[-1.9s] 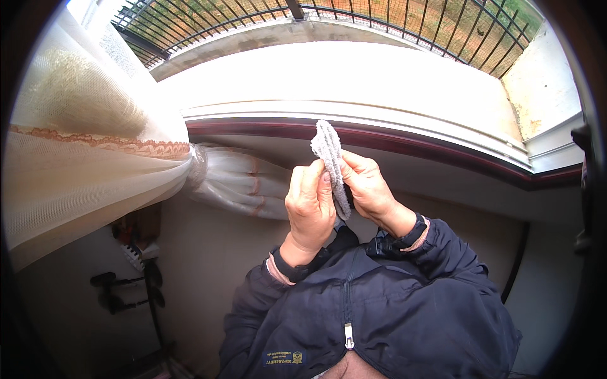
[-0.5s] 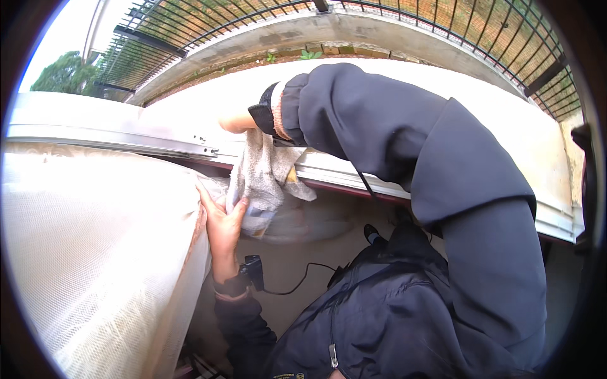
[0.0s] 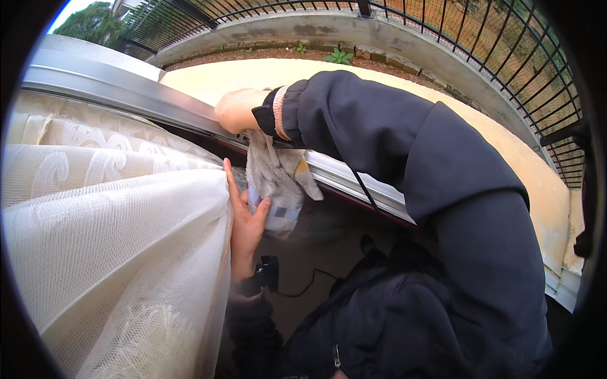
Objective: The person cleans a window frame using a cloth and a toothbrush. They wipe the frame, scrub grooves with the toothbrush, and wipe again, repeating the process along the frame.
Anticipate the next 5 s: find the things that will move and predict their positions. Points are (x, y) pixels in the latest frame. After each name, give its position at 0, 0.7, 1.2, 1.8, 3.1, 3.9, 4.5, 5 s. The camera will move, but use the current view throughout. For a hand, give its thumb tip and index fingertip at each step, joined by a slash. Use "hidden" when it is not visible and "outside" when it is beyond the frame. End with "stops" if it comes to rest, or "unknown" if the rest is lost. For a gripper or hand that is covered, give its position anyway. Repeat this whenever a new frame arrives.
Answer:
grey cleaning cloth: (275, 178) (279, 173) (282, 173) (281, 165) (284, 160) (295, 166) (294, 167) (306, 174)
toothbrush: hidden (278, 86) (270, 84) (248, 73) hidden (285, 72) hidden hidden
white sheer curtain: (128, 237) (134, 241) (135, 235) (130, 245) (126, 232) (130, 255) (142, 237) (143, 234)
left hand: (268, 200)/(227, 160) (272, 202)/(244, 163) (273, 201)/(252, 165) (246, 156)/(228, 155) (221, 128)/(209, 133) (260, 160)/(256, 170) (267, 166)/(274, 164) (272, 169)/(274, 170)
right hand: (238, 123)/(237, 122) (244, 121)/(240, 119) (244, 126)/(241, 123) (243, 123)/(244, 122) (248, 132)/(244, 125) (251, 121)/(247, 120) (225, 125)/(224, 119) (286, 130)/(279, 124)

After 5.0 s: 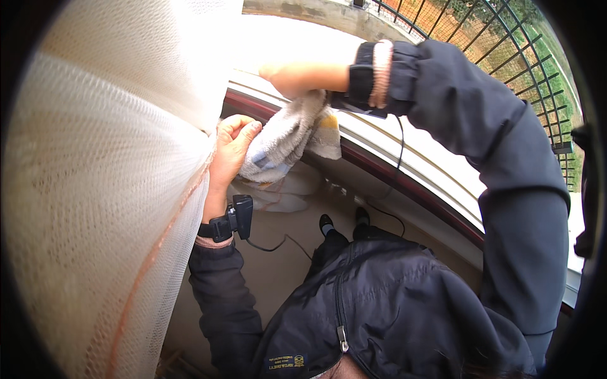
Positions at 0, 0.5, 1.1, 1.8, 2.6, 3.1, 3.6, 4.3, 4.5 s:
grey cleaning cloth: (289, 135) (304, 134) (276, 141) (358, 158) (305, 129) (308, 141) (432, 230) (495, 284) (497, 291)
toothbrush: hidden (341, 41) (273, 45) (401, 56) hidden hidden hidden (540, 306) (530, 324)
white sheer curtain: (114, 180) (120, 154) (125, 149) (124, 138) (129, 163) (134, 147) (147, 123) (156, 112) (194, 109)
left hand: (259, 125)/(260, 126) (269, 143)/(270, 131) (266, 146)/(259, 129) (271, 146)/(255, 105) (247, 126)/(244, 108) (241, 122)/(240, 102) (220, 119)/(220, 96) (186, 109)/(186, 95) (213, 116)/(216, 112)
right hand: (277, 89)/(269, 83) (278, 72)/(275, 72) (249, 98)/(242, 89) (333, 114)/(336, 106) (233, 86)/(238, 87) (261, 87)/(264, 87) (444, 180)/(442, 174) (521, 267)/(520, 268) (526, 277)/(525, 282)

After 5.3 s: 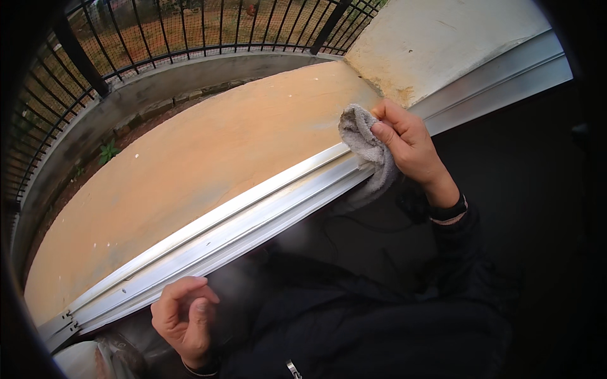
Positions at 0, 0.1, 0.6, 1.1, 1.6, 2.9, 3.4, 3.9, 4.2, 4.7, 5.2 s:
grey cleaning cloth: (368, 150) (362, 154) (362, 195) (364, 228) (391, 201) (158, 205) (116, 286) (79, 279) (80, 280) (125, 268) (229, 219)
toothbrush: hidden hidden hidden hidden hidden hidden (147, 290) (156, 278) (161, 271) (171, 259) (323, 201)
left hand: (197, 299)/(186, 273) (263, 278)/(249, 240) (347, 196)/(346, 200) (365, 186)/(362, 199) (372, 240)/(366, 237) unknown
right hand: (373, 125)/(373, 125) (368, 135)/(363, 138) (390, 180)/(379, 181) (380, 270)/(378, 253) (413, 199)/(396, 185) (179, 233)/(142, 219) (138, 303)/(117, 299) (96, 322)/(94, 316) (105, 326)/(100, 322) (153, 302)/(151, 295) (261, 245)/(244, 235)

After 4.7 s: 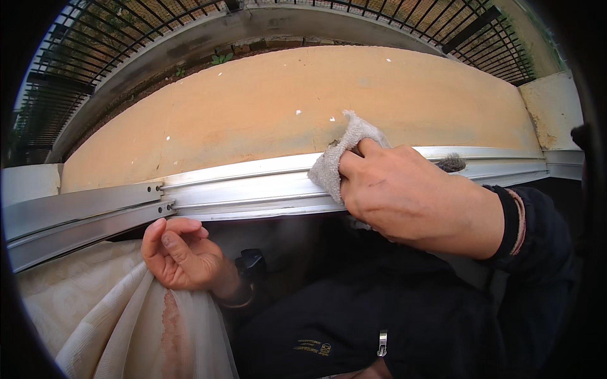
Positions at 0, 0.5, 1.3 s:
grey cleaning cloth: (341, 152) (464, 158) (549, 156)
toothbrush: (450, 164) (535, 177) (577, 185)
white sheer curtain: (123, 317) (163, 309) hidden
left hand: (161, 233)/(153, 218) (185, 208)/(175, 186) (213, 174)/(198, 158)
right hand: (369, 203)/(366, 195) (481, 190)/(470, 176) (552, 169)/(551, 169)

